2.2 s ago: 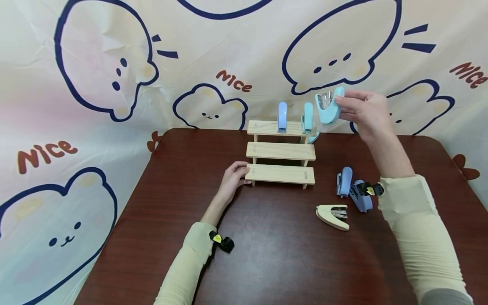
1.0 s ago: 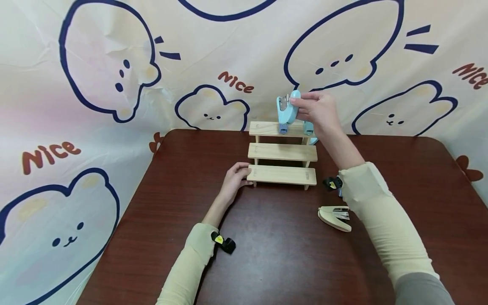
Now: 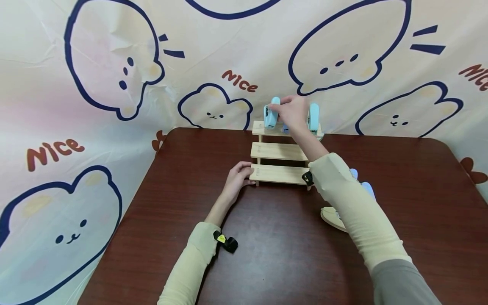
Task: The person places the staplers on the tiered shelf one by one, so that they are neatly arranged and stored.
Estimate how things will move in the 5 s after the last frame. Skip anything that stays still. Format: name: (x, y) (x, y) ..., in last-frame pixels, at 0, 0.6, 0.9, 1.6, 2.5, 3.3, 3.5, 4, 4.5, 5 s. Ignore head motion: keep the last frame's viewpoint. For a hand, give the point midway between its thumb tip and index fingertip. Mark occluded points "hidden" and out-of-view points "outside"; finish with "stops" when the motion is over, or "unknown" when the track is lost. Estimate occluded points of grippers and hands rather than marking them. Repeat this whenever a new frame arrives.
right hand: (268, 104) (261, 109) (261, 112) (258, 111) (320, 127) (347, 158) (350, 161) (344, 172) (342, 167) (339, 165)

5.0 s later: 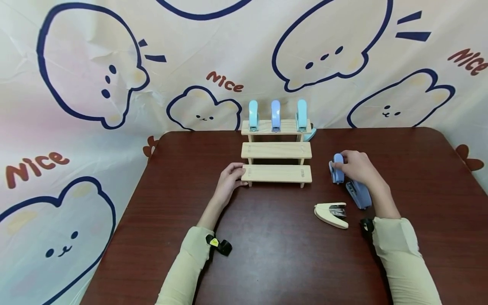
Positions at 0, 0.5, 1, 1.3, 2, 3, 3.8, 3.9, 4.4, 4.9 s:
periwinkle blue stapler: (337, 169) (335, 168) (334, 164) (335, 160) (337, 150) (309, 149) (301, 149) (300, 148) stops
right hand: (331, 161) (330, 162) (331, 163) (331, 158) (336, 144) (305, 144) (296, 144) (295, 144) (292, 143) (292, 141)

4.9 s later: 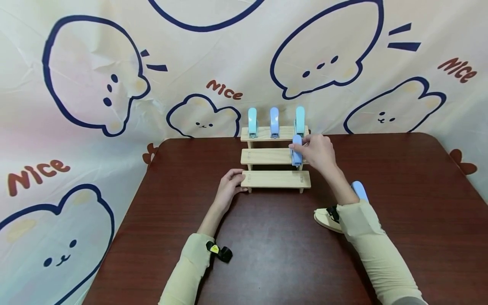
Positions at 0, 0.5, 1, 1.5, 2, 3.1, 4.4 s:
right hand: (291, 146) (291, 146) (311, 144) (332, 150) (344, 156) (352, 174) (351, 187)

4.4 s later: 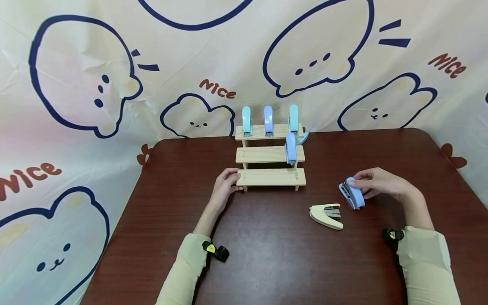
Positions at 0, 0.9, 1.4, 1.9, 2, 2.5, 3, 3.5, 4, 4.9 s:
periwinkle blue stapler: (352, 193) (350, 191) (349, 183) (348, 182) (348, 182) (345, 177) stops
cream stapler: (326, 216) (326, 216) (326, 216) (326, 216) (326, 216) (326, 216) (321, 201) (328, 197) stops
right hand: (345, 183) (342, 183) (342, 176) (340, 175) (339, 174) (322, 199) (327, 196) (322, 188) (326, 193) (318, 191)

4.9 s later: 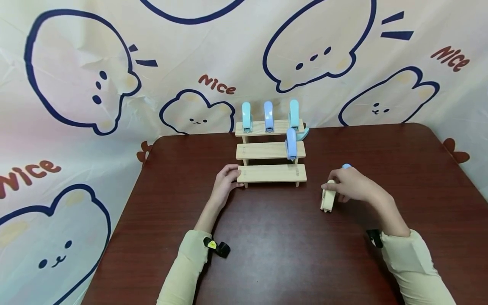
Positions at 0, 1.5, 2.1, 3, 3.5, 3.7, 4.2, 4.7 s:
cream stapler: (329, 196) (325, 183) (329, 171) (319, 159) (303, 151) (294, 149) (280, 148) (272, 149)
right hand: (319, 188) (319, 181) (327, 169) (318, 154) (298, 146) (289, 144) (275, 143) (268, 149)

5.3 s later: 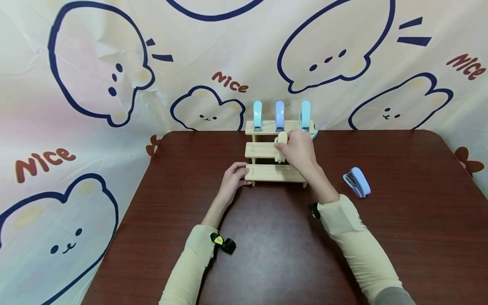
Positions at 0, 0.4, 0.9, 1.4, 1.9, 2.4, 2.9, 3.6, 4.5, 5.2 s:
right hand: (277, 147) (276, 144) (273, 145) (273, 144) (274, 141) (290, 134) (333, 143) (354, 154) (349, 169) (349, 169)

